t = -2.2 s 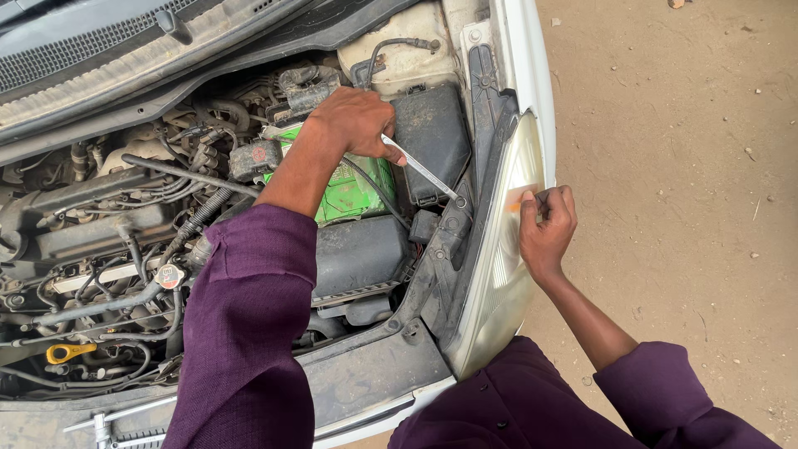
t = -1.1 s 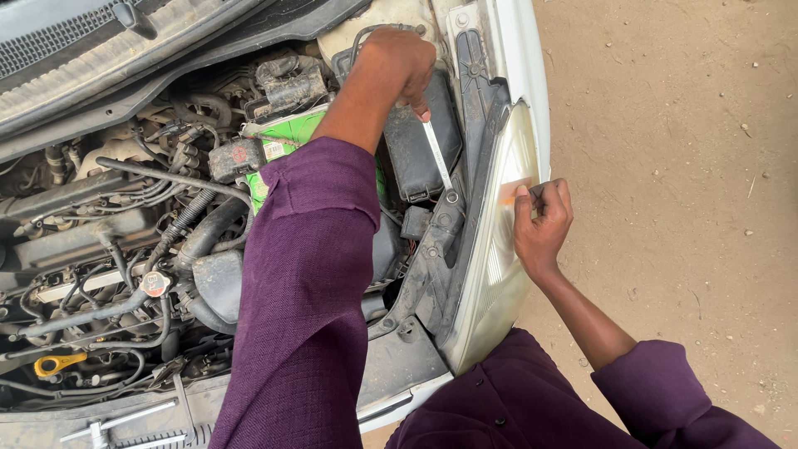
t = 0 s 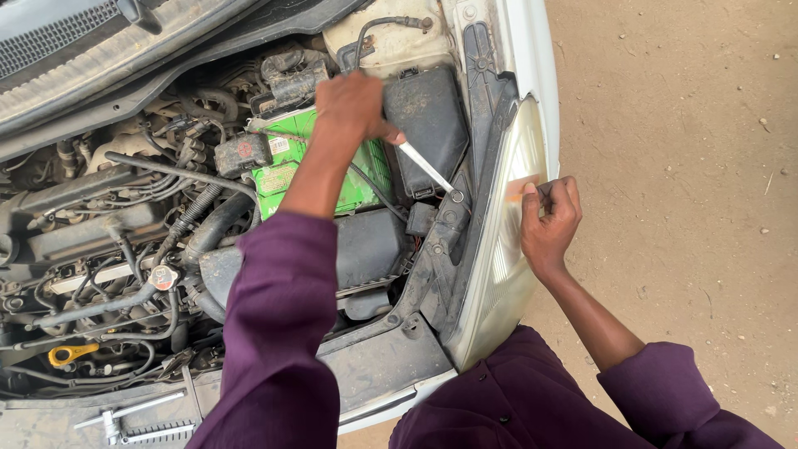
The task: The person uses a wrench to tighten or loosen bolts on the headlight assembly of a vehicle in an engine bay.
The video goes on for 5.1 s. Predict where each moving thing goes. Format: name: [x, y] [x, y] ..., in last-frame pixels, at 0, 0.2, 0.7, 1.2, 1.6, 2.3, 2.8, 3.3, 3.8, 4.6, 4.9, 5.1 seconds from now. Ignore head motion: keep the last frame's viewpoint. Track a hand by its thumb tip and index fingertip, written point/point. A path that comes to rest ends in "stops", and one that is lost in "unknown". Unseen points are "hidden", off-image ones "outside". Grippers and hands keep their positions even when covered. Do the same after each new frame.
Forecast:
silver ring wrench: [419, 160] [412, 224] [462, 255] [407, 223] [414, 147] [452, 137] [445, 139] [451, 141] [453, 139] [440, 256] [462, 257] [453, 259]
left hand: [400, 147]/[372, 110] [391, 242]/[356, 271] [467, 295]/[469, 328] [360, 240]/[360, 245] [399, 114]/[388, 114] [447, 97]/[435, 73] [447, 93]/[426, 86] [460, 96]/[454, 75] [462, 96]/[457, 80] [449, 303]/[430, 306] [469, 301]/[475, 310] [449, 297]/[456, 306]

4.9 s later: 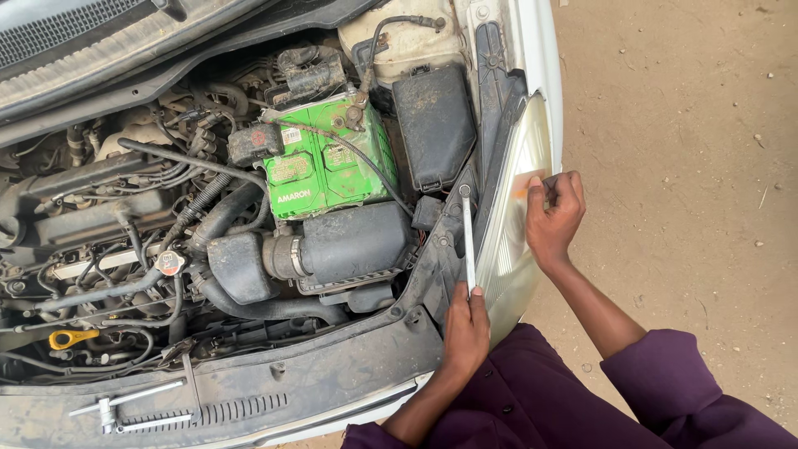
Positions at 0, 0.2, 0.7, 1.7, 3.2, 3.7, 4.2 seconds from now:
silver ring wrench: [469, 247] [460, 249] [447, 226] [448, 134] [462, 136] [424, 146] [455, 245]
left hand: [476, 290]/[481, 299] [456, 285]/[462, 296] [413, 257]/[413, 272] [433, 89]/[426, 94] [458, 79]/[466, 60] [398, 103]/[389, 95] [458, 286]/[446, 301]

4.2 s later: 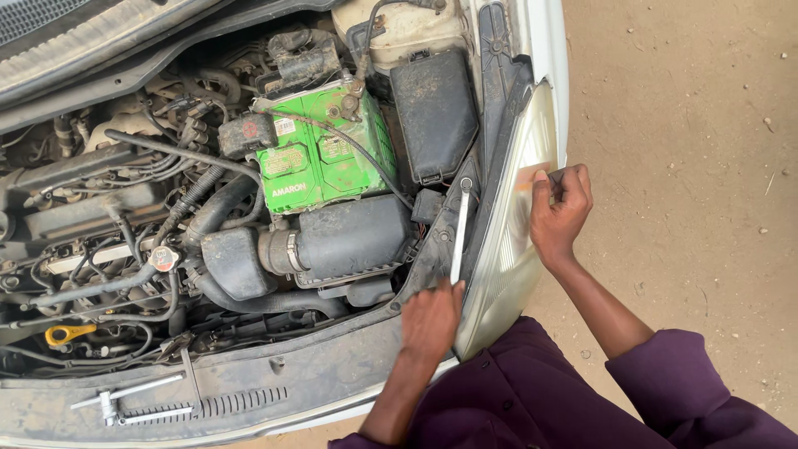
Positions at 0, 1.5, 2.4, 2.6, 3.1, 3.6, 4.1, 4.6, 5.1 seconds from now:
silver ring wrench: [459, 241] [428, 135] [447, 127] [448, 124] [439, 127] [414, 197] [486, 246] [477, 245] [492, 250]
left hand: [461, 283]/[448, 297] [401, 102]/[386, 106] [436, 88]/[430, 81] [437, 80]/[434, 72] [415, 87]/[416, 82] [370, 212]/[364, 213] [498, 279]/[510, 302] [476, 278]/[490, 300] [493, 286]/[501, 308]

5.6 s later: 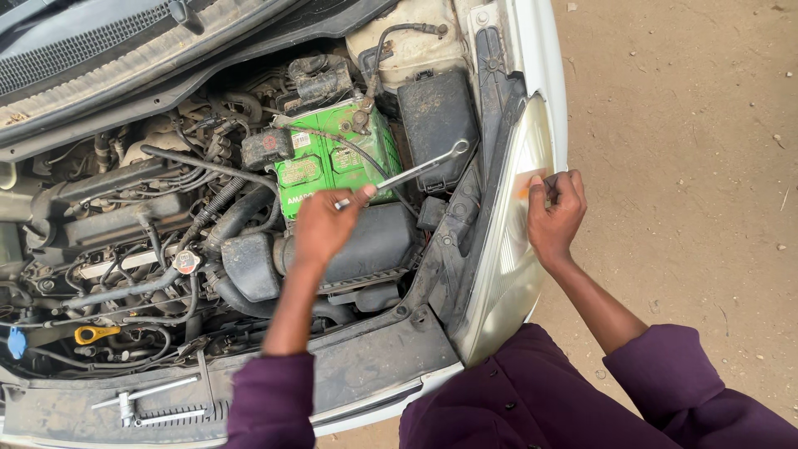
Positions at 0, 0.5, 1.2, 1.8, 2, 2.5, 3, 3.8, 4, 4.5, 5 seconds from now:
silver ring wrench: [405, 176] [428, 141] [443, 137] [441, 141] [429, 144] [424, 227] [476, 249] stops
left hand: [372, 191]/[358, 218] [415, 129]/[369, 112] [432, 124]/[397, 93] [428, 125]/[397, 99] [417, 132]/[381, 113] [407, 246]/[387, 266] [476, 269]/[488, 301] [476, 272]/[489, 309] [484, 270]/[499, 305] [478, 274]/[494, 307] [485, 261]/[496, 275]

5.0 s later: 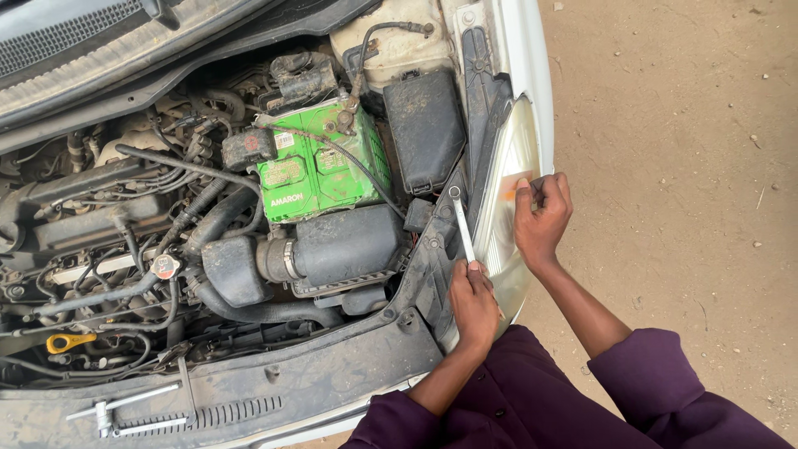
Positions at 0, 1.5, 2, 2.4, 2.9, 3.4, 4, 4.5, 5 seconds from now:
silver ring wrench: [468, 246] [423, 153] [405, 201] [451, 244] [443, 215] [414, 186] [419, 172] [418, 162] [409, 207]
left hand: [475, 263]/[486, 277] [420, 149]/[402, 132] [393, 202]/[377, 211] [455, 257]/[451, 274] [442, 234]/[435, 254] [410, 182]/[375, 183] [415, 175]/[383, 164] [412, 159]/[388, 139] [404, 215]/[375, 224]

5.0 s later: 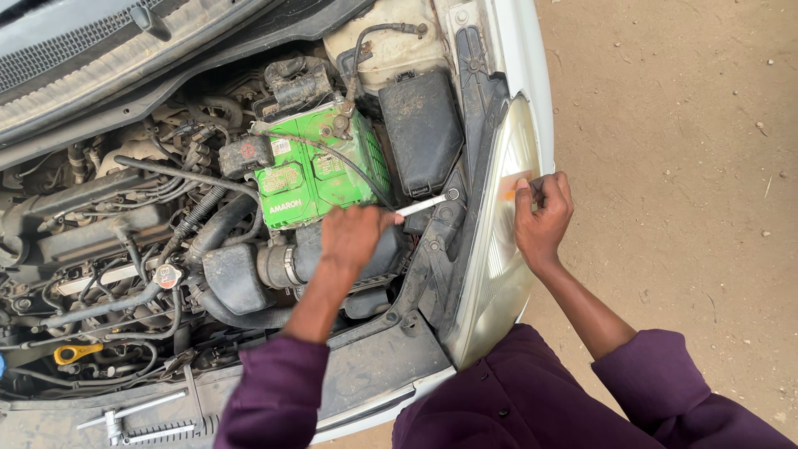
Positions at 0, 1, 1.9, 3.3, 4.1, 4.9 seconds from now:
silver ring wrench: [407, 211] [418, 220] [411, 166] [458, 247] [402, 201] [418, 172]
left hand: [402, 219]/[373, 229] [407, 235]/[396, 249] [406, 163]/[377, 143] [463, 267]/[467, 290] [393, 205]/[375, 198] [412, 174]/[393, 150]

